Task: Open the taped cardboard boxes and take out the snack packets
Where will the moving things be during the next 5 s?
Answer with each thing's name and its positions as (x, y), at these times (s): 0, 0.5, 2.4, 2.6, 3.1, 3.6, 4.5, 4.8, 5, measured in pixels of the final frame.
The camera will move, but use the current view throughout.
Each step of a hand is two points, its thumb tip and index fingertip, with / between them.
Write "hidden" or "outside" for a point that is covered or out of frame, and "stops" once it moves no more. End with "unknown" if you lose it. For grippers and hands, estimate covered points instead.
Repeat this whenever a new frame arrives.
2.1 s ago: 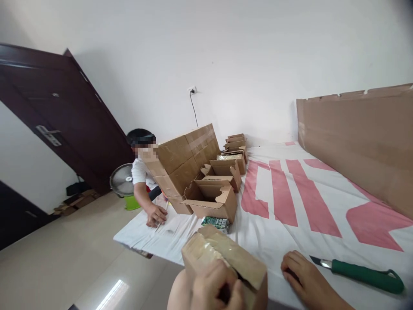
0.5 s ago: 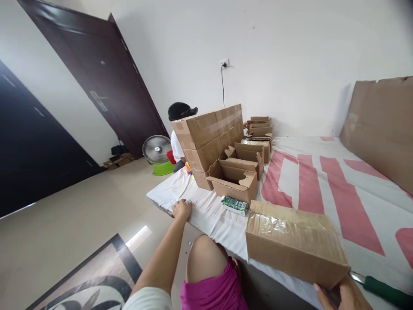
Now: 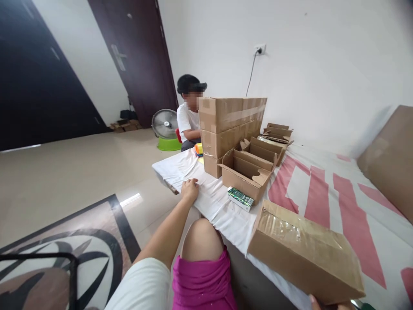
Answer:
green utility knife: (359, 306) (359, 306) (359, 306) outside outside (289, 224) outside outside outside
left hand: (198, 184)/(195, 181) (197, 183)/(194, 180) (258, 263)/(256, 258) (253, 243)/(249, 221) (258, 251)/(273, 239) (257, 248)/(273, 238) (255, 244)/(257, 225) (251, 247)/(256, 228) (249, 251)/(253, 227)

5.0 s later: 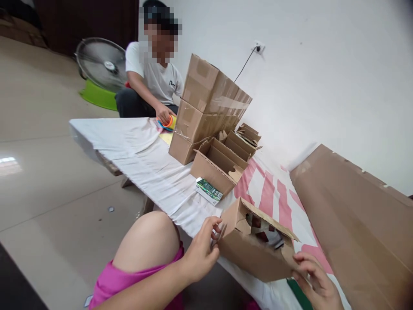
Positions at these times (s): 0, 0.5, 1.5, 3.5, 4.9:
taped brown cardboard box: (257, 241) (263, 266) (259, 247) (191, 187) (205, 193)
white Super Meal snack packet: (263, 231) (263, 231) (263, 231) (265, 255) (271, 198)
left hand: (214, 248)/(224, 223) (227, 264)/(240, 252) (226, 246)/(238, 244) (199, 248)/(208, 237) (264, 195)/(261, 190)
right hand: (298, 275)/(298, 272) outside (281, 252)/(280, 230) (269, 275)/(277, 265) (273, 207)/(274, 206)

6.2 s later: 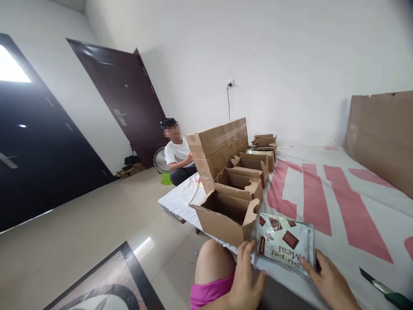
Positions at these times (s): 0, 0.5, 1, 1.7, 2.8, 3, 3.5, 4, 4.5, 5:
taped brown cardboard box: (226, 216) (230, 222) (251, 226) (245, 226) (245, 226) (247, 226) (245, 228) (250, 227) (250, 230) (250, 238)
white Super Meal snack packet: (285, 244) (284, 240) (308, 237) stops
left hand: (257, 272)/(253, 244) (205, 206)/(202, 201) (228, 217)/(226, 210) (219, 217)/(222, 206) (225, 229)/(216, 203) (224, 229)/(215, 203) (207, 233)/(225, 242) (231, 234)/(228, 215) (231, 240)/(230, 231) (229, 252)/(227, 242)
right hand: (301, 257)/(303, 253) (299, 258)/(301, 248) (324, 244)/(331, 238) (251, 229)/(242, 214) (261, 228)/(261, 204) (265, 226)/(263, 205) (270, 221)/(271, 231) (264, 219)/(260, 211) (256, 211)/(250, 210) (230, 216)/(223, 216)

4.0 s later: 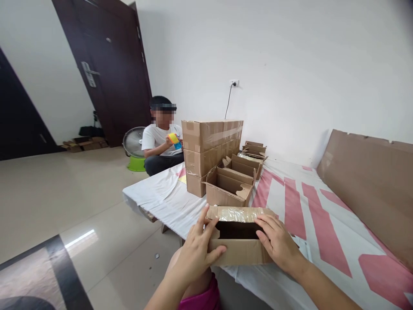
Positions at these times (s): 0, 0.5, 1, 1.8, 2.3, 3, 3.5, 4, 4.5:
taped brown cardboard box: (239, 236) (240, 239) (240, 249) (244, 259) (246, 269) (244, 273) (244, 272) (236, 251) (248, 274)
left hand: (220, 243)/(220, 222) (220, 251)/(219, 240) (216, 265)/(215, 253) (221, 274)/(220, 263) (220, 271)/(222, 252) (210, 244)/(218, 233) (214, 244)/(224, 227) (208, 237)/(216, 222) (213, 245)/(227, 231)
right hand: (258, 230)/(254, 221) (251, 220)/(245, 219) (222, 222)/(214, 222) (228, 227)/(223, 228) (233, 232)/(229, 228) (233, 230)/(228, 232) (236, 236)/(229, 239) (249, 246)/(242, 254) (236, 237)/(229, 242)

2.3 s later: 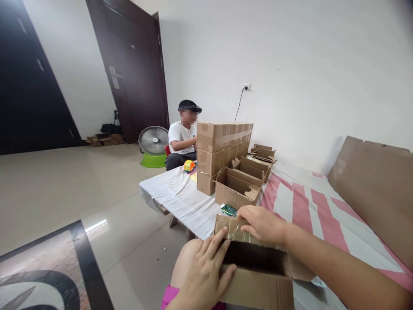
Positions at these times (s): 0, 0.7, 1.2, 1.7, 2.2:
taped brown cardboard box: (253, 265) (251, 269) (251, 267) (244, 247) (256, 269)
left hand: (229, 262)/(231, 246) (220, 237)/(228, 228) (224, 238)/(234, 223) (218, 231)/(226, 218) (223, 238)/(237, 227)
right hand: (242, 228)/(239, 225) (242, 227)/(238, 229) (246, 232)/(239, 234) (257, 243)/(251, 249) (245, 233)/(239, 237)

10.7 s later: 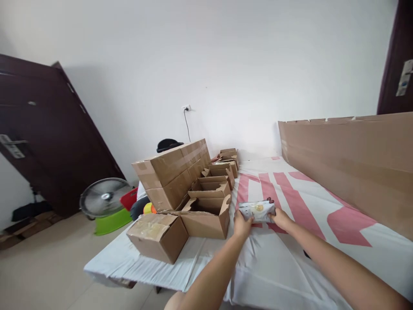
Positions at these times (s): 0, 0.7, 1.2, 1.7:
taped brown cardboard box: (205, 217) (205, 217) (206, 215) (210, 203)
white Super Meal snack packet: (256, 212) (203, 233) (207, 230) (211, 215)
left hand: (252, 217)/(244, 209) (195, 235)/(181, 228) (214, 239)/(196, 222) (217, 222)/(201, 209)
right hand: (266, 213)/(266, 209) (243, 264)/(239, 263) (242, 267)/(239, 270) (243, 267)/(239, 270)

